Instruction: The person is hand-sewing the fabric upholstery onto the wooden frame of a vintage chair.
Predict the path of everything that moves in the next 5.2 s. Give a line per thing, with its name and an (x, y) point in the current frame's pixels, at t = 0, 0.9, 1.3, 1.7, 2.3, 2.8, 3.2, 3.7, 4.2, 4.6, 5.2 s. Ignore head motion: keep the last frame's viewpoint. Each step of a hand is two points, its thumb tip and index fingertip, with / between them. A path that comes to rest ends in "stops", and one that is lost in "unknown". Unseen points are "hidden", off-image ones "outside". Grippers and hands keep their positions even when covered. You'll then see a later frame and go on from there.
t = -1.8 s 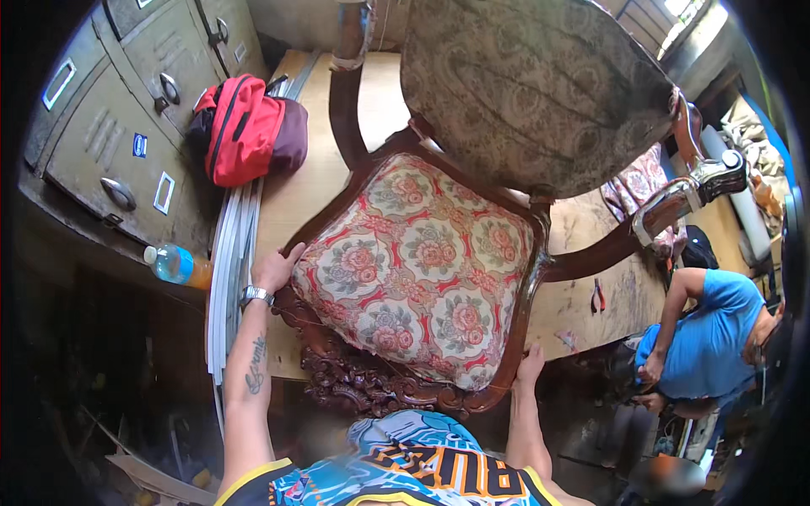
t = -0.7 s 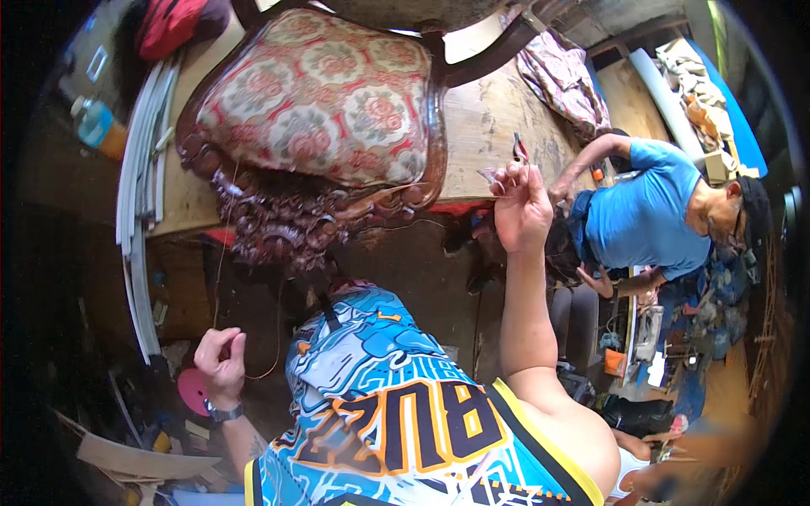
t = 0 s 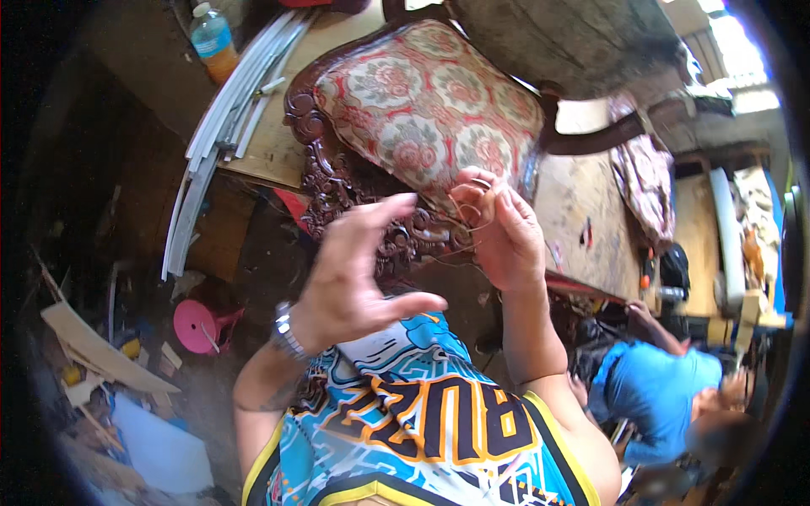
curved sewing needle: (482, 183) (394, 123) (473, 88) (606, 118) (534, 125) (463, 138) (409, 152) (409, 154) (405, 164) stops
long tan thread: (471, 218) (384, 162) (420, 175) (408, 211) (341, 145) hidden hidden hidden hidden hidden (344, 150)
left hand: (436, 288)/(411, 203) (391, 168)/(396, 163) (389, 239)/(382, 196) (293, 269)/(295, 266) (332, 158)/(326, 158) (363, 157)/(402, 121) (347, 149)/(372, 135) (353, 147)/(374, 144) (367, 156)/(377, 149) (373, 151)/(381, 147) (381, 145)/(388, 153)
right hand: (506, 196)/(478, 199) (404, 144)/(400, 141) (490, 97)/(483, 105) (612, 126)/(612, 138) (539, 114)/(537, 114) (437, 160)/(444, 159) (400, 179)/(412, 158) (404, 178)/(410, 156) (412, 173)/(404, 162) stops

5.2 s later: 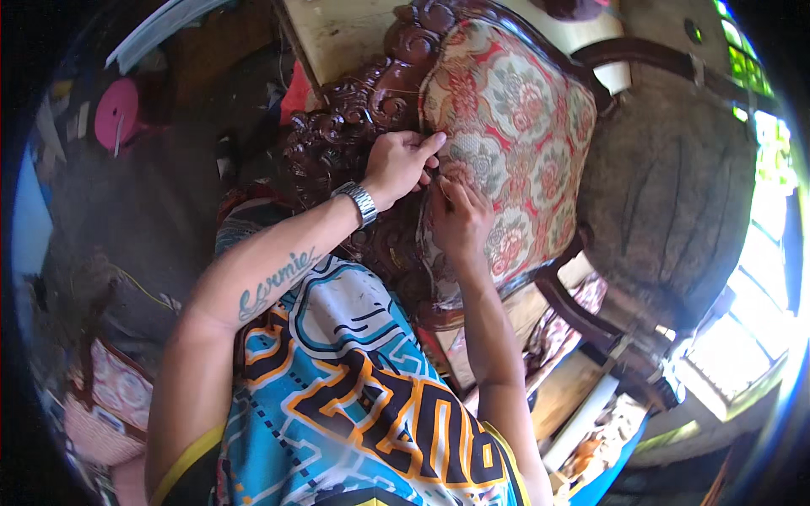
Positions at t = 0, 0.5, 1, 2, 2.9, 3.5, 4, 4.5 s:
curved sewing needle: (439, 177) (456, 195) (527, 138) (441, 63) hidden hidden hidden (493, 97)
long tan thread: (405, 101) (412, 97) (411, 96) (414, 94) (413, 101) (413, 106) (420, 113) (430, 123)
left hand: (446, 142)/(435, 152) (448, 111)/(445, 125) (449, 100)/(446, 122) (440, 103)/(442, 119) (405, 72)/(403, 43) (384, 110)/(377, 95) (405, 84)/(396, 82) (401, 116)/(393, 128)
right hand: (435, 189)/(440, 183) (447, 193)/(448, 190) (523, 144)/(510, 157) (453, 63)/(458, 60) (713, 295)/(723, 287) (669, 256)/(672, 250) (585, 159)/(583, 159) (501, 102)/(509, 99)

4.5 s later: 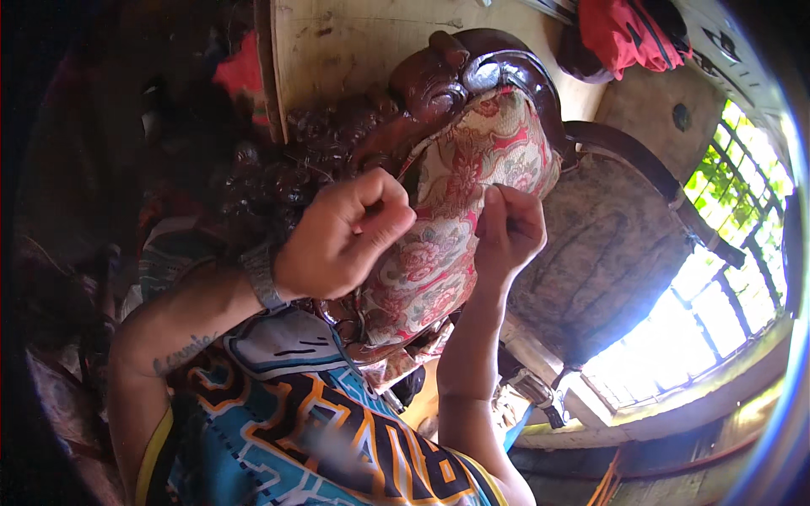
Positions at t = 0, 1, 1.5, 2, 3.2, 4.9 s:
curved sewing needle: (482, 185) (460, 136) (454, 137) (454, 138) hidden hidden
long tan thread: (420, 210) (451, 163) (451, 164) (451, 163) (416, 151) (366, 78)
left hand: (403, 217)/(390, 226) (415, 241)/(440, 192) (411, 245)/(435, 192) unknown
right hand: (489, 193)/(497, 193) (473, 145)/(476, 143) (464, 146)/(472, 147) (464, 142)/(470, 140) (454, 141)/(456, 124) (419, 165)/(424, 155)

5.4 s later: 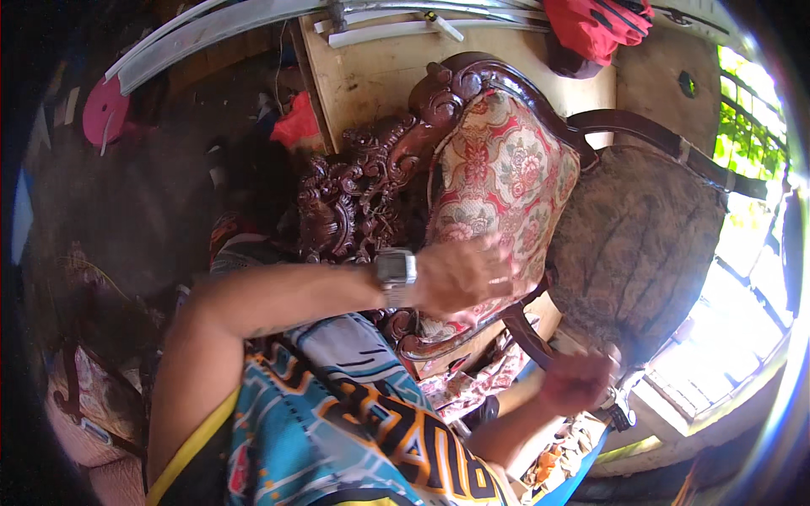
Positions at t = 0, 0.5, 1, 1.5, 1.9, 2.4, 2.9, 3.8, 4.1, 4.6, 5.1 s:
long tan thread: (408, 136) (421, 155) (405, 158) (357, 170) (444, 217) (424, 287) (411, 248) (425, 189) (431, 170) (352, 183) (272, 201)
left hand: (481, 320)/(519, 282) (447, 241)/(464, 228) (338, 142)/(349, 152) (267, 160)/(257, 182) (472, 305)/(505, 297) (397, 268)/(401, 257) (343, 354)/(350, 344) (355, 195)/(360, 157) (420, 203)/(416, 186) (468, 200)/(475, 200) (424, 211)/(443, 170)
right hand: (603, 371)/(591, 374) (603, 385)/(609, 383) (580, 323)/(573, 327) (555, 298)/(547, 304) (520, 430)/(526, 432) (504, 285)/(518, 288) (451, 172)/(471, 170) (512, 187)/(504, 188) (515, 191)/(502, 192) (524, 200)/(515, 201) (523, 199)/(511, 204)

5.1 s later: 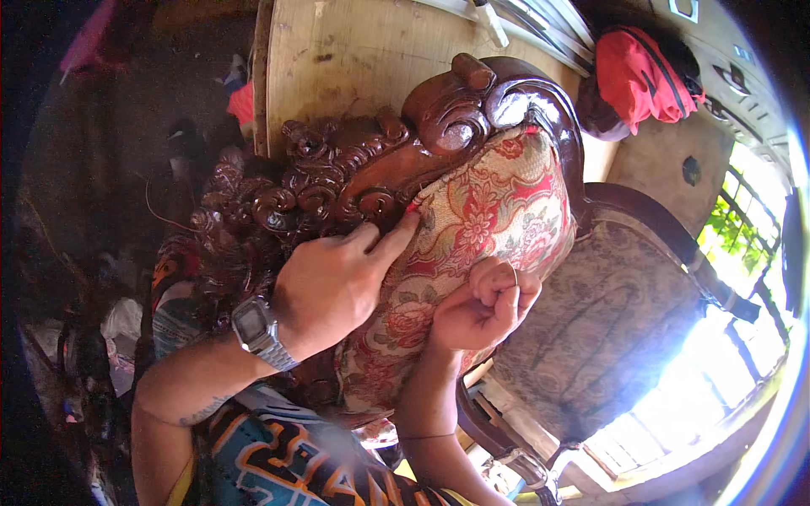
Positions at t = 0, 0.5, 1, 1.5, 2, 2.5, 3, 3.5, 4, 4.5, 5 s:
curved sewing needle: (515, 275) (494, 216) (452, 189) (444, 189) (443, 186) (443, 186) (438, 186) (446, 186) (429, 192) (434, 184) (417, 191)
long tan thread: (158, 213) (256, 241) (237, 234) (216, 229) (166, 196) (217, 230) (213, 233) (215, 232) (217, 241) (221, 236) (227, 228)
left hand: (371, 268)/(413, 216) (407, 265)/(412, 224) (412, 261)/(417, 215) (403, 272)/(417, 200) (392, 284)/(418, 205) (395, 277)/(419, 208) (388, 278)/(412, 212) (387, 276)/(412, 216) (384, 280)/(409, 218) (388, 276)/(410, 215) (398, 282)/(408, 227)
right hand: (517, 286)/(499, 289) (508, 232)/(502, 226) (472, 194)/(479, 197) (463, 201)/(469, 206) (458, 201)/(465, 207) (460, 195)/(464, 204) (449, 202)/(458, 202) (463, 192)/(465, 201) (447, 196)/(453, 203) (451, 185)/(459, 192) (441, 200)/(449, 183)

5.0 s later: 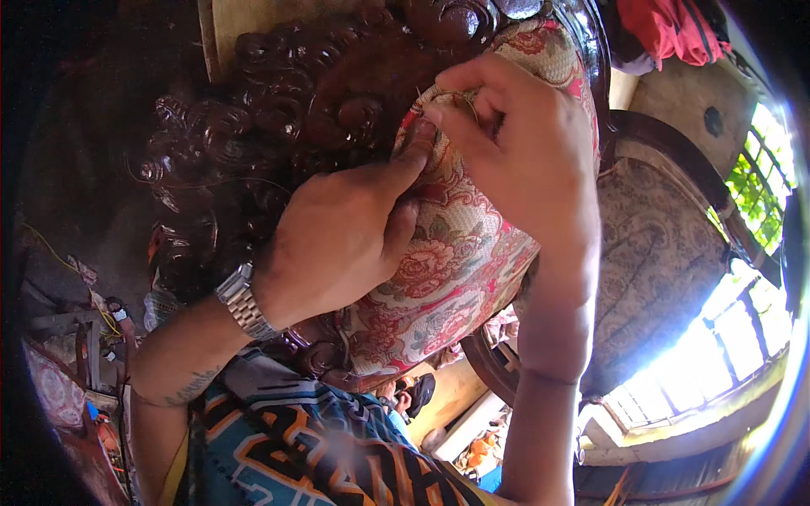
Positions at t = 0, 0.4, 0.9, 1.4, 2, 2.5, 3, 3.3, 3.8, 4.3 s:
curved sewing needle: (421, 97) (438, 79) hidden hidden hidden hidden hidden hidden hidden hidden
long tan thread: (185, 168) (189, 159) hidden hidden hidden hidden hidden hidden (411, 139) (415, 148)
left hand: (405, 212)/(414, 143) (412, 199)/(432, 120) unknown
right hand: (453, 107)/(461, 86) (459, 91)/(484, 85) outside unknown

